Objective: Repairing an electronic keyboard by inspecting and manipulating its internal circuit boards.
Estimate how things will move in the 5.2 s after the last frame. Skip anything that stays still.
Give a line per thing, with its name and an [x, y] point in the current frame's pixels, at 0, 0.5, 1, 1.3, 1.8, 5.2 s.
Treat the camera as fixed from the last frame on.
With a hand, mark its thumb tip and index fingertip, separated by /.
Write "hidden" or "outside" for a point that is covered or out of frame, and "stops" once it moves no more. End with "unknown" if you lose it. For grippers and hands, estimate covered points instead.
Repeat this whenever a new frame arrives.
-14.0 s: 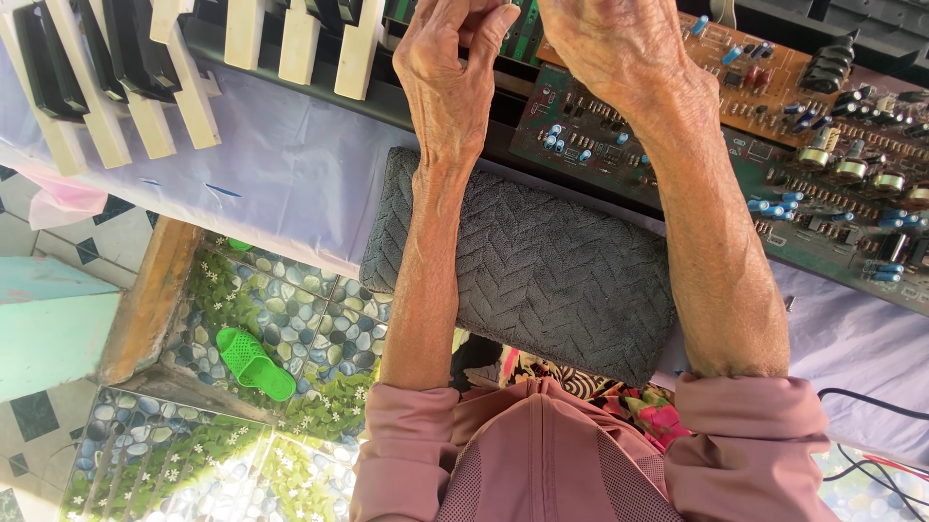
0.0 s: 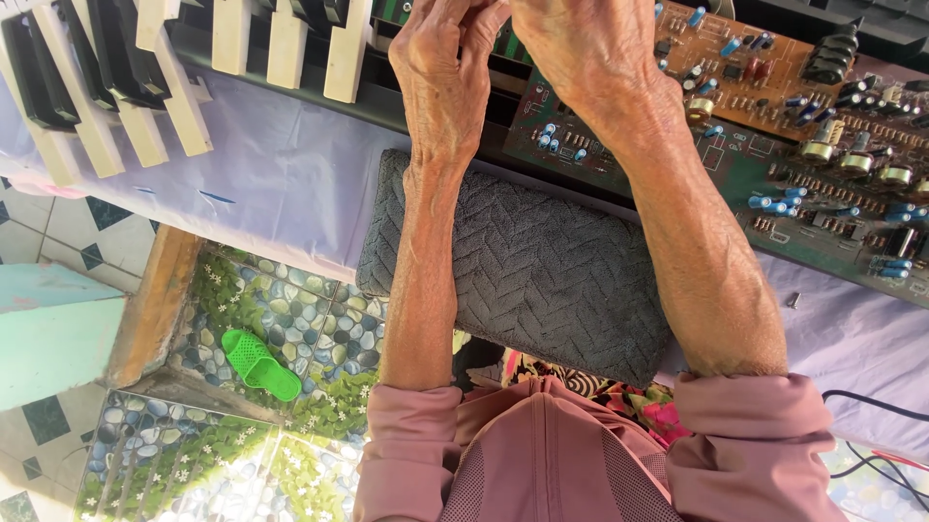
left hand: [506, 1]/outside [504, 3]/[501, 1] [498, 1]/[490, 3] [501, 5]/outside [498, 4]/outside [519, 22]/[490, 35]

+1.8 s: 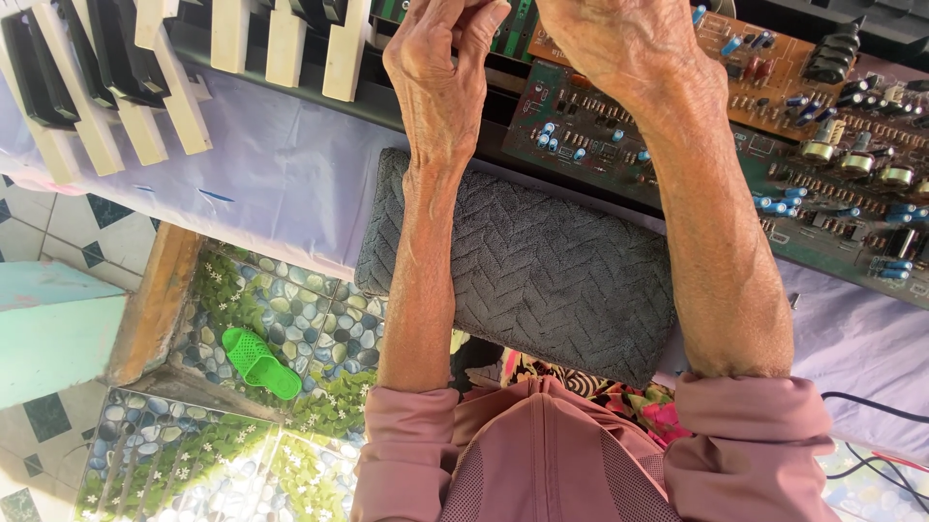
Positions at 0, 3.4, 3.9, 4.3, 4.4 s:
left hand: [501, 1]/outside [521, 19]/[492, 33] [514, 19]/[499, 31] stops

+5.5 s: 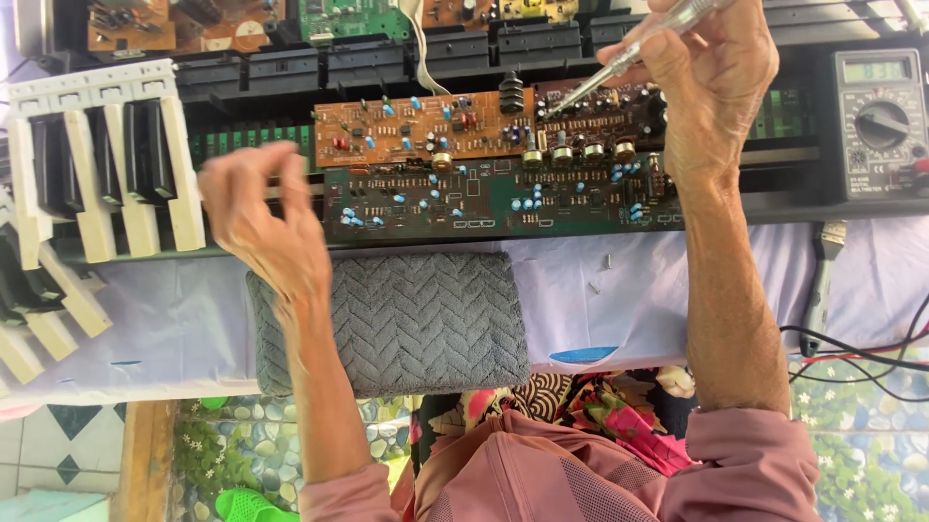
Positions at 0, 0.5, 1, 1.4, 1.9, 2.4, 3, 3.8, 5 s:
clear-handled tester screwdriver: [642, 46] [639, 46] [640, 51] [668, 30] [723, 6] [688, 30] [684, 32] [706, 33] [709, 31]
right hand: [652, 32]/[663, 13] [646, 29]/[657, 6] [651, 29]/[664, 11] [681, 17]/outside [719, 3]/outside [688, 16]/outside [688, 16]/outside [703, 19]/outside [707, 20]/outside

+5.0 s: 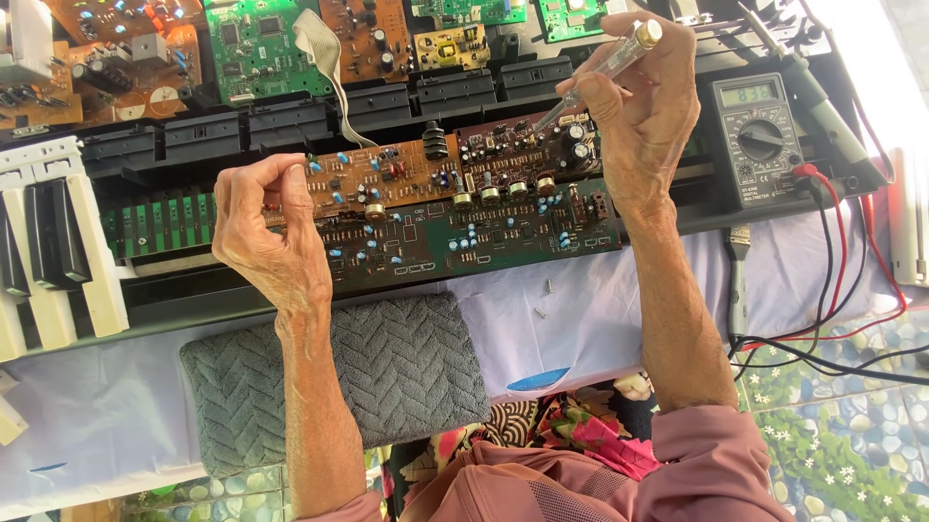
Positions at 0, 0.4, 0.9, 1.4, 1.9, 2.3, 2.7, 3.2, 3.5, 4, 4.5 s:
clear-handled tester screwdriver: [595, 80] [588, 83] [577, 90] [579, 87] [564, 97] [569, 92] [566, 101] [550, 107] [563, 104] [577, 101] [697, 64]
left hand: [288, 166]/[300, 166] [288, 166]/[300, 166] [291, 164]/[303, 166] [290, 164]/[303, 165] [292, 164]/[304, 166] [293, 165]/[304, 165] [295, 165]/[305, 163] [298, 167]/[310, 167] [318, 168]/[326, 175] [516, 307]/[532, 312] [521, 312]/[536, 323]
right hand: [591, 71]/[613, 33] [581, 75]/[606, 37] [572, 85]/[594, 55] [573, 83]/[596, 52] [555, 95]/[581, 71] [566, 91]/[584, 64] [556, 96]/[578, 63] [539, 107]/[560, 78] [565, 92]/[586, 52] [616, 61]/[629, 47] [769, 30]/[761, 25]

